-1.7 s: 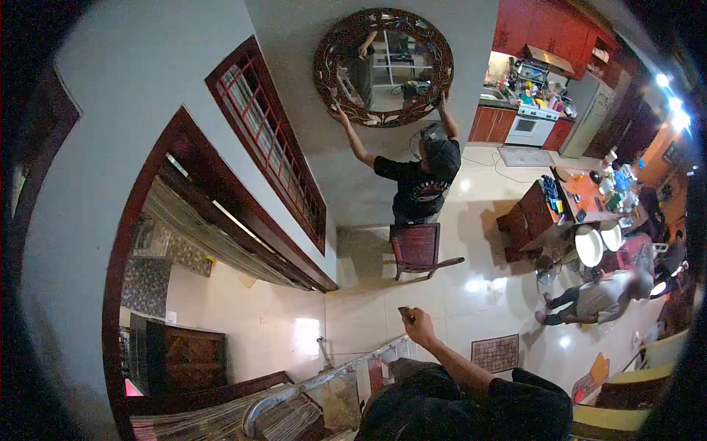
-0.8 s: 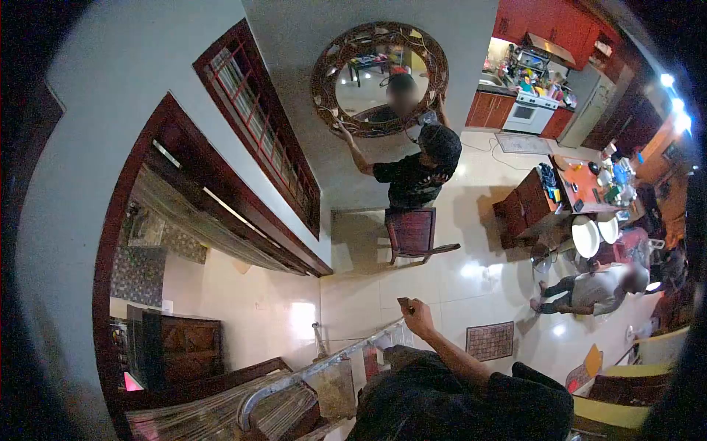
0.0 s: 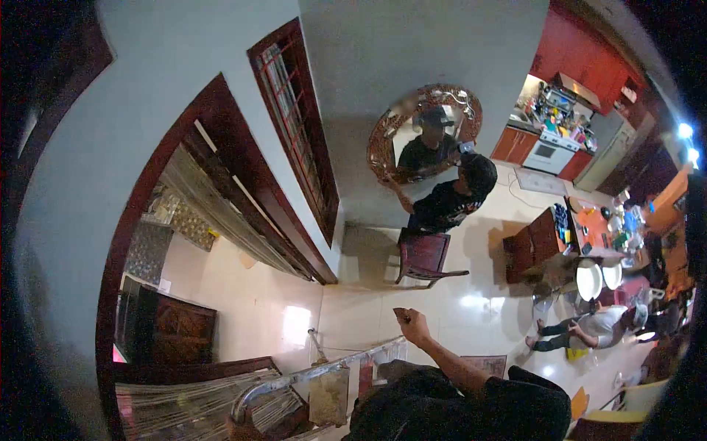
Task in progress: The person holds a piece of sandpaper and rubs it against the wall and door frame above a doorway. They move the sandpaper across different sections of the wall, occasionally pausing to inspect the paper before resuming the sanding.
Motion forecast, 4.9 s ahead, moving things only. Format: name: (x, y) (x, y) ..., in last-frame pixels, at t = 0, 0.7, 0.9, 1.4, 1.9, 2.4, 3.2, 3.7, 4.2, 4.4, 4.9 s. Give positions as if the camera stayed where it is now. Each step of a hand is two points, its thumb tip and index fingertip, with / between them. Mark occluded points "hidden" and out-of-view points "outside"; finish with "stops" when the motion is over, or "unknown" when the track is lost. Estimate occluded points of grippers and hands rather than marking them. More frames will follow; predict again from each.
brown sandpaper piece: (402, 315) (376, 330) (375, 335) (353, 343) (208, 367) (207, 302) (183, 231) (123, 191) (128, 186) (134, 193) (142, 190)
left hand: (250, 404)/(230, 413) (252, 404)/(234, 412) (254, 407)/(238, 415) (254, 402)/(241, 413) (258, 396)/(245, 405) (257, 399)/(246, 412) (257, 400)/(240, 407) (251, 401)/(239, 408) (255, 399)/(243, 407) stops
right hand: (397, 313)/(401, 316) (383, 327)/(372, 330) (380, 334)/(370, 333) (358, 328)/(351, 324) (218, 357)/(191, 328) (210, 290)/(199, 276) (185, 247)/(177, 225) (130, 214)/(116, 189) (119, 203)/(110, 185) (124, 207)/(113, 191) (128, 200)/(122, 187)

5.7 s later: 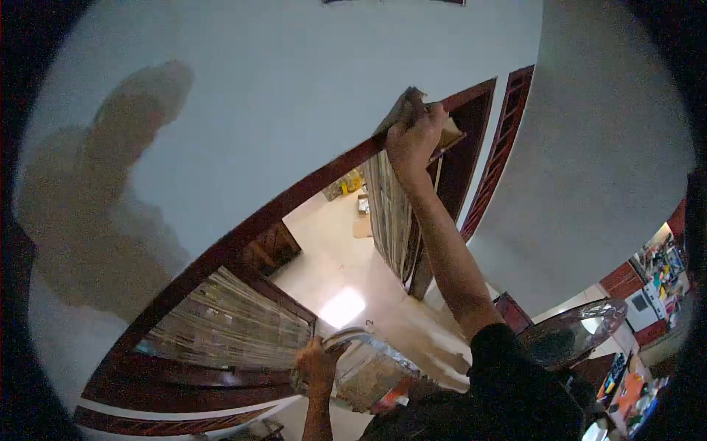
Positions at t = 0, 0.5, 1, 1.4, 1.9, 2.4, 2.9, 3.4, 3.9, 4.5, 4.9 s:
brown sandpaper piece: (429, 115) (448, 119) (428, 97) (425, 100) (422, 89) (424, 78) (432, 93) (436, 96) (428, 97) (432, 111) (458, 92)
left hand: (349, 346)/(322, 347) (349, 348)/(320, 346) (343, 347)/(319, 345) (342, 353)/(319, 348) (345, 348)/(319, 347) (342, 341)/(315, 342) (345, 346)/(320, 344) (347, 347)/(321, 346) (348, 348)/(321, 348) (351, 348)/(329, 348) (365, 347)/(336, 342)
right hand: (408, 114)/(414, 102) (428, 117)/(436, 118) (411, 95)/(417, 90) (405, 93)/(423, 99) (404, 85)/(415, 94) (399, 79)/(439, 67) (411, 83)/(420, 93) (424, 85)/(435, 112) (414, 91)/(417, 96) (417, 99)/(426, 116) (445, 85)/(445, 94)

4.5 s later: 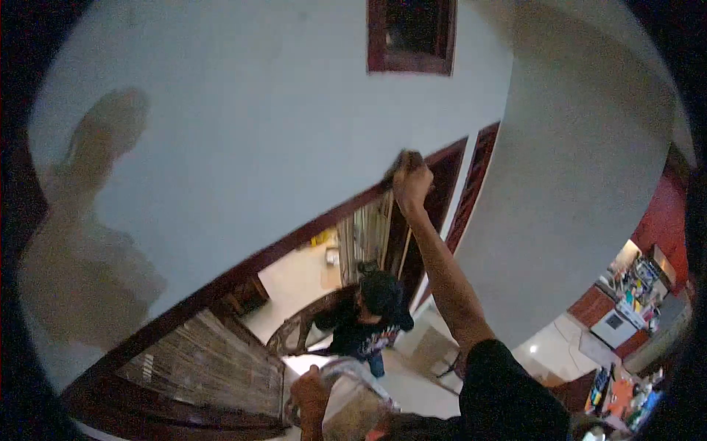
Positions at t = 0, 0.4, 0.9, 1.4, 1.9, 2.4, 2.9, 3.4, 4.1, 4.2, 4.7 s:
brown sandpaper piece: (414, 162) (435, 146) (415, 167) (455, 171) (483, 171) (483, 157) (474, 198) (469, 185) (465, 193) (468, 190) (462, 196)
left hand: (337, 378)/(315, 378) (353, 374)/(322, 372) (353, 391)/(322, 392) (371, 409)/(338, 412) (399, 417)/(368, 422) (391, 405)/(364, 411) (378, 411)/(355, 417) (373, 417)/(351, 411) (363, 416)/(341, 409) (371, 419)/(348, 411) (368, 412)/(351, 410)
right hand: (403, 152)/(408, 166) (425, 141)/(425, 148) (404, 166)/(404, 167) (440, 170)/(440, 177) (472, 170)/(470, 171) (467, 164)/(465, 165) (463, 206)/(469, 195) (453, 195)/(465, 174) (447, 214)/(457, 188) (449, 211)/(464, 183) (449, 208)/(457, 183)

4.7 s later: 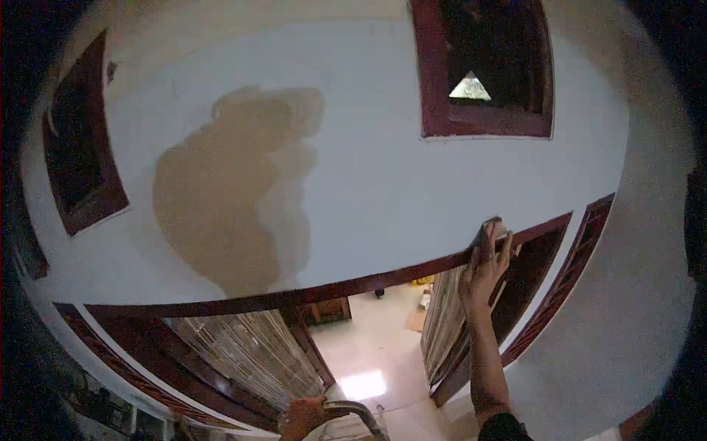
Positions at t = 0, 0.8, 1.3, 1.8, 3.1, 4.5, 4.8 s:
brown sandpaper piece: (494, 235) (511, 178) (496, 213) (511, 187) (470, 337) (421, 393) (432, 383)
left hand: (331, 413)/(322, 404) (335, 417)/(321, 404) (316, 416)/(310, 399) (326, 414)/(315, 401) (333, 404)/(315, 399) (445, 388)/(449, 370) (435, 381)/(438, 366)
right hand: (478, 245)/(490, 219) (486, 204)/(506, 169) (478, 227)/(491, 191) (481, 209)/(499, 173) (498, 323)/(482, 316) (441, 393)/(442, 376) (441, 381)/(440, 373)

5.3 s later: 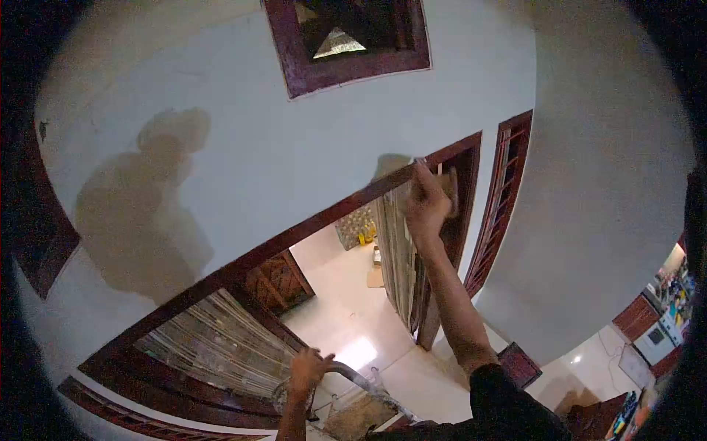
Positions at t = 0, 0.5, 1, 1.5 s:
brown sandpaper piece: (435, 187) (372, 162) (400, 129) (416, 109)
left hand: (335, 356)/(318, 351) (330, 358)/(310, 356) (325, 361)/(305, 367) (334, 358)/(315, 363)
right hand: (412, 185)/(414, 169) (359, 167)/(360, 144) (385, 135)/(391, 112) (397, 109)/(402, 93)

